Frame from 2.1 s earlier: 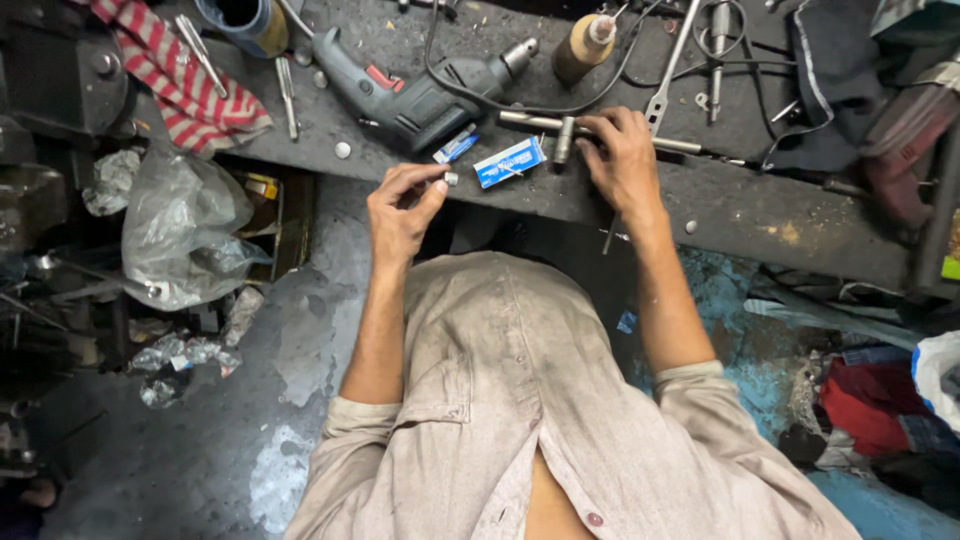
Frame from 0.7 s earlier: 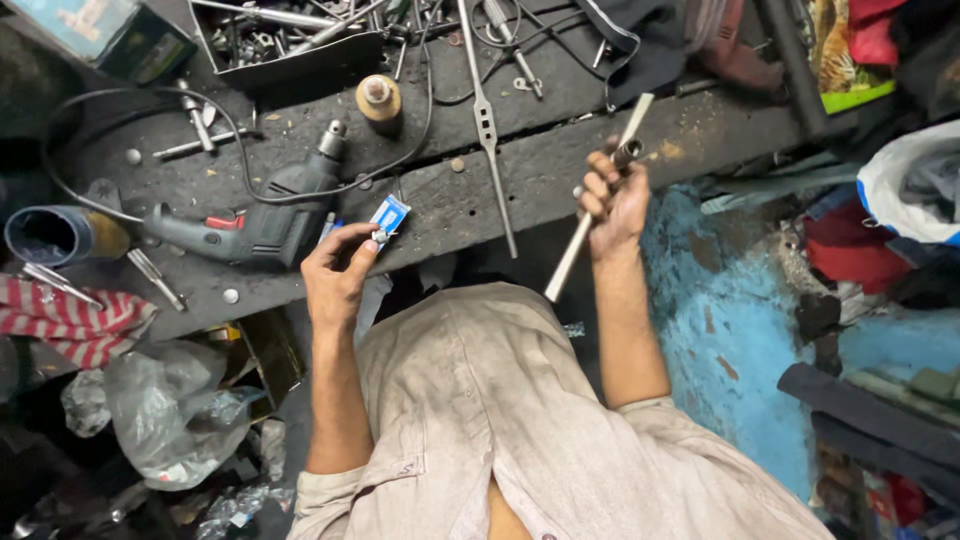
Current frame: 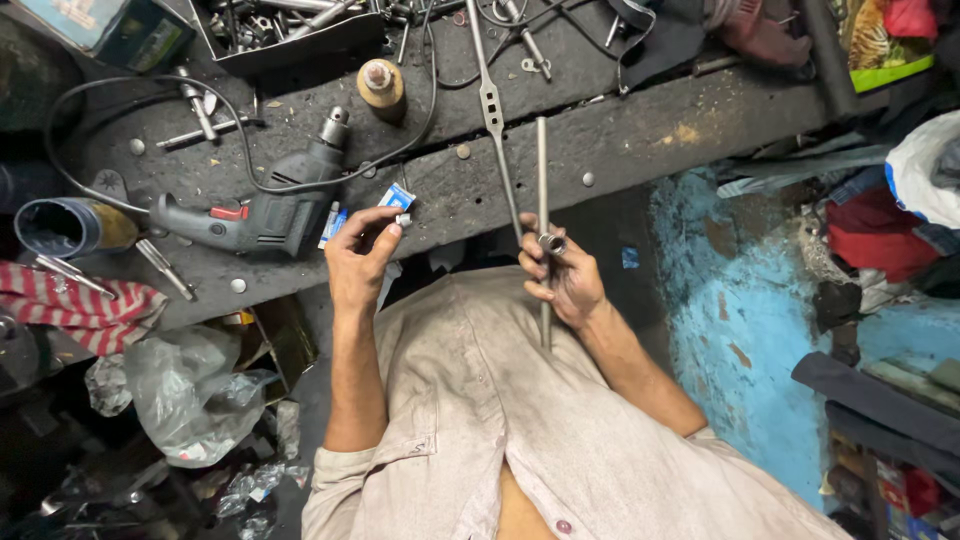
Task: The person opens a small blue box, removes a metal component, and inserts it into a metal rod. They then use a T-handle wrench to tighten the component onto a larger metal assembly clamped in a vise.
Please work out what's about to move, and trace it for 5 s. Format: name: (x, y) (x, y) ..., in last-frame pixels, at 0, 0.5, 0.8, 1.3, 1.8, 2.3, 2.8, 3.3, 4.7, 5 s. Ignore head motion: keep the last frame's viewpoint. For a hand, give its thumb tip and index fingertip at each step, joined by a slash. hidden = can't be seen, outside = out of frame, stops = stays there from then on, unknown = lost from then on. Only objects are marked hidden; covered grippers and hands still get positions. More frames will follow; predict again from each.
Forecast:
T-handle socket wrench: (546, 240) (540, 210) (547, 147) (544, 149) (555, 152) stops
small threaded metal insert: (402, 220) (395, 215) (420, 208) (444, 212) (457, 210) (496, 188) (566, 145) stops
left hand: (397, 230)/(397, 214) (391, 225)/(389, 208) (415, 218)/(413, 201) (437, 222)/(436, 206) (451, 218)/(448, 202) (488, 199)/(487, 181) (559, 153)/(561, 131) (558, 154)/(559, 133) (557, 145)/(553, 131) (558, 151)/(564, 131)
right hand: (552, 233)/(526, 218) (529, 206)/(532, 190) (552, 158)/(547, 138) (538, 157)/(554, 135) (550, 156)/(558, 149) (553, 159)/(577, 138) (558, 161)/(570, 147) stops

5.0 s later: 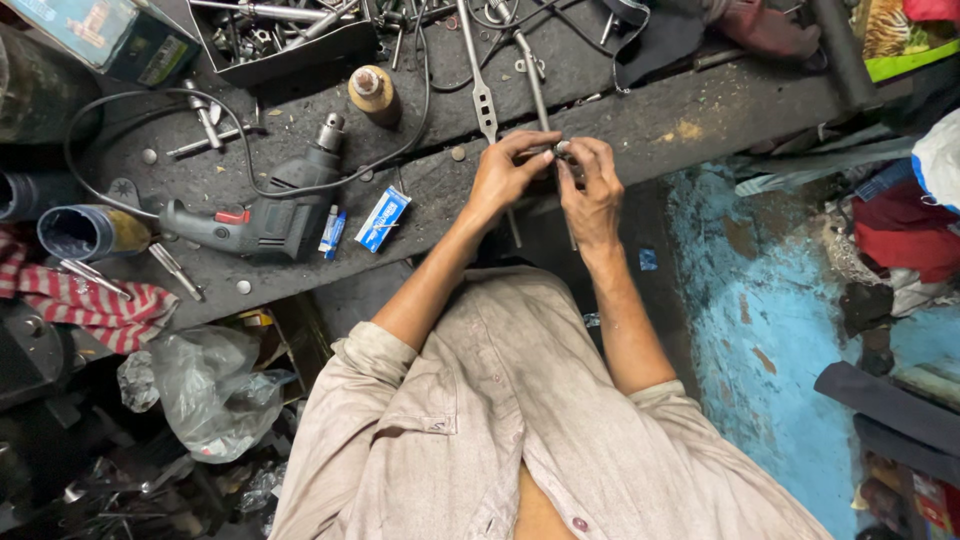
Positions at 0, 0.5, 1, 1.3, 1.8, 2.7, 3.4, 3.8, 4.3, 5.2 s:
short steel tool with crossbar: (509, 23) (509, 23) (509, 23) (509, 23) (509, 23) (509, 23) (618, 24) (638, 125) (600, 139) (609, 136)
right hand: (560, 162)/(566, 143) (569, 158)/(567, 141) (568, 168)/(568, 145) (570, 164)/(572, 145) (567, 162)/(566, 144) (531, 47)/(538, 38) (619, 7)/outside (623, 117)/(631, 117) (580, 131)/(588, 126) (597, 126)/(601, 123)

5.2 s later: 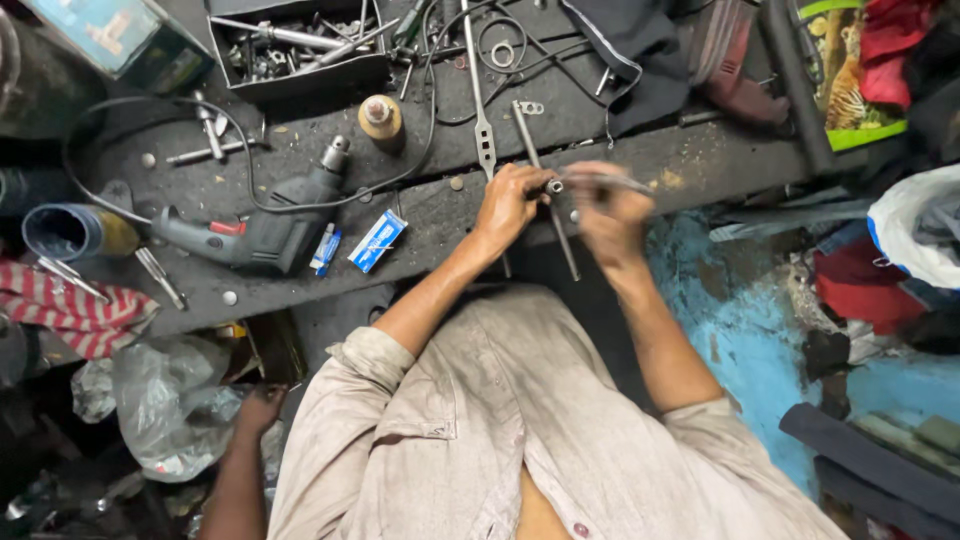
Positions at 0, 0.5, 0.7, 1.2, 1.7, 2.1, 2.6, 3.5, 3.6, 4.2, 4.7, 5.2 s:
T-handle socket wrench: (547, 189) (546, 190) (545, 191) (445, 232) (351, 416) (232, 526) outside outside outside outside outside outside
small threaded metal insert: (555, 186) (553, 188) (554, 189) (440, 226) (363, 406) (234, 516) hidden hidden hidden hidden hidden hidden
short steel tool with crossbar: (603, 180) (648, 180) (614, 131) (568, 81) (568, 81) (568, 81) hidden hidden hidden hidden hidden hidden
left hand: (535, 199)/(553, 177) (539, 199)/(554, 179) (537, 199)/(557, 176) (434, 244)/(444, 208) (340, 415)/(304, 394) (245, 512)/(243, 481) outside outside outside outside outside outside
right hand: (592, 170)/(595, 167) (600, 172)/(604, 167) (597, 135)/(605, 122) (478, 226)/(440, 235) (333, 390)/(362, 419) outside outside outside outside outside outside outside

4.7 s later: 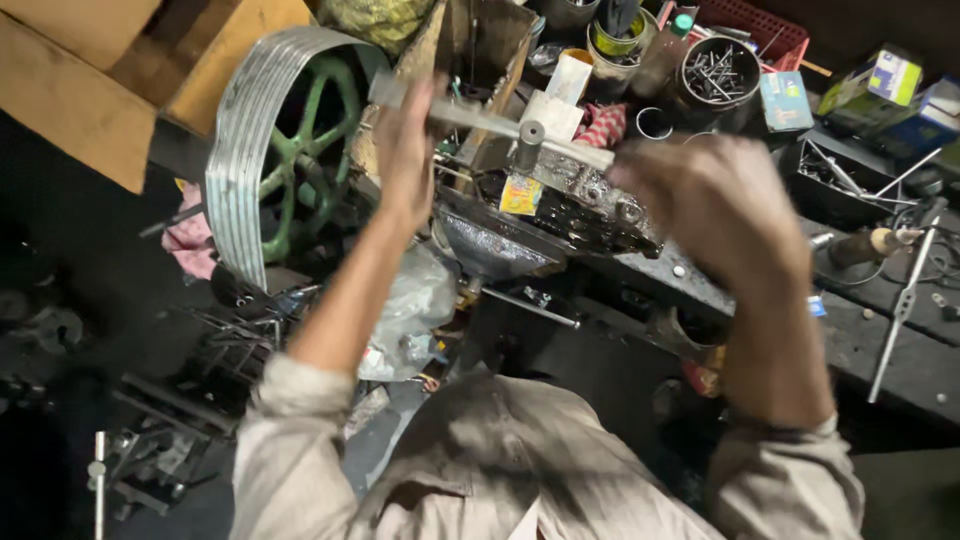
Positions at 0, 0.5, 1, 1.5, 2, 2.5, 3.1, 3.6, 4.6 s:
left hand: (430, 91)/(434, 79) (332, 97)/(347, 79) (500, 27)/(502, 14) (503, 287)/(510, 246) unknown
right hand: (612, 172)/(622, 165) (679, 118)/(695, 138) (567, 230)/(579, 232) (593, 33)/(606, 25) (476, 228)/(498, 228) (619, 81)/(643, 104) (605, 55)/(619, 55) (449, 256)/(456, 239) (591, 96)/(596, 100)

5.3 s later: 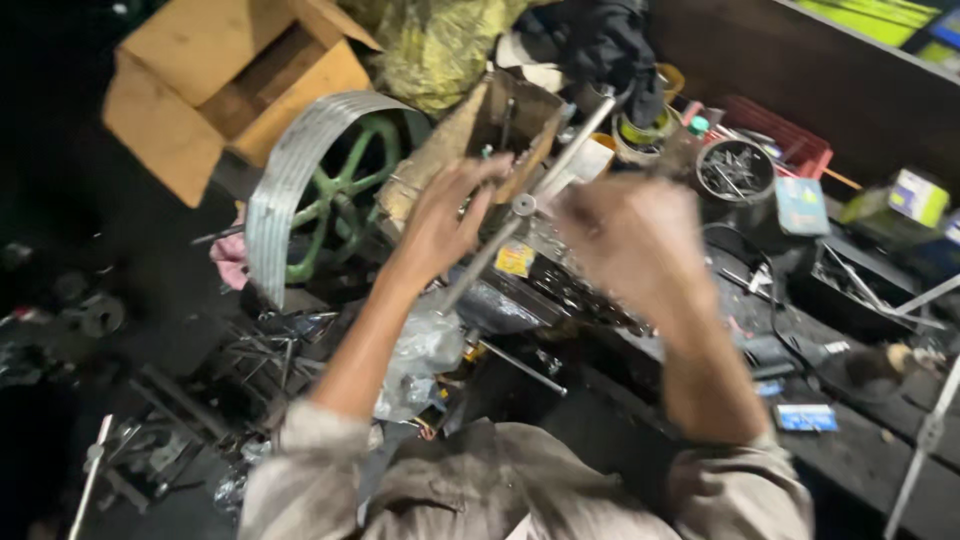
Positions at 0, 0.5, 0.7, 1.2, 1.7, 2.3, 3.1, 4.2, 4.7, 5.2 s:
T-handle socket wrench: (523, 206) (523, 204) (523, 203) (519, 207) (522, 204) (523, 208) (522, 205) (528, 203) (534, 202) (552, 343)
left hand: (506, 186)/(512, 153) (521, 116)/(521, 99) (538, 156)/(532, 116) (431, 157)/(429, 144) (490, 292)/(469, 226) (504, 238)/(509, 186) (503, 264)/(488, 210) (591, 118)/(586, 85) (472, 233)/(469, 173) (459, 155)/(469, 138)
right hand: (549, 214)/(571, 217) (533, 293)/(568, 299) (520, 262)/(518, 259) (599, 235)/(624, 252) (576, 147)/(589, 128) (550, 173)/(554, 165) (572, 141)/(584, 131) (483, 319)/(493, 322) (611, 180)/(634, 178) (587, 221)/(604, 190)

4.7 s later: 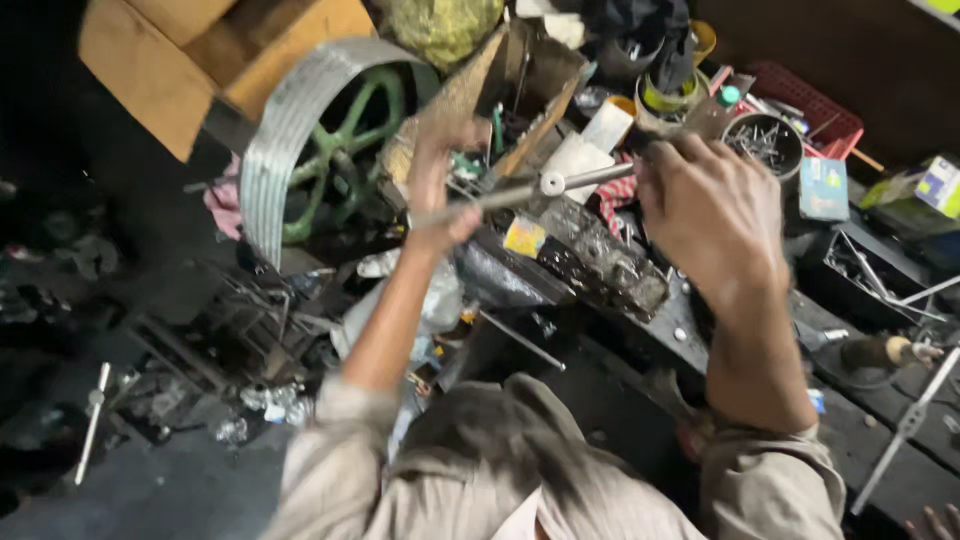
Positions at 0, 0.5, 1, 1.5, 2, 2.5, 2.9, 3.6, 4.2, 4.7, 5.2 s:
T-handle socket wrench: (552, 183) (560, 331) hidden hidden hidden hidden hidden hidden (571, 485) (514, 463) (476, 202)
left hand: (482, 210)/(482, 144) (472, 121)/(483, 102) (385, 257)/(385, 247) (391, 292)/(391, 284) (459, 418)/(464, 420) (486, 406)/(484, 404) (499, 374)/(495, 369) (533, 371)/(533, 367) (556, 478)/(567, 482) (522, 433)/(517, 425) (591, 171)/(577, 149)
right hand: (636, 162)/(660, 160) (605, 204)/(628, 173) (664, 193)/(665, 180) (663, 203)/(659, 189) (740, 360)/(753, 356) (560, 447)/(560, 445) (520, 408)/(546, 400) (530, 409)/(532, 402) (518, 463)/(515, 450) (515, 437)/(512, 430) (561, 399)/(548, 392)

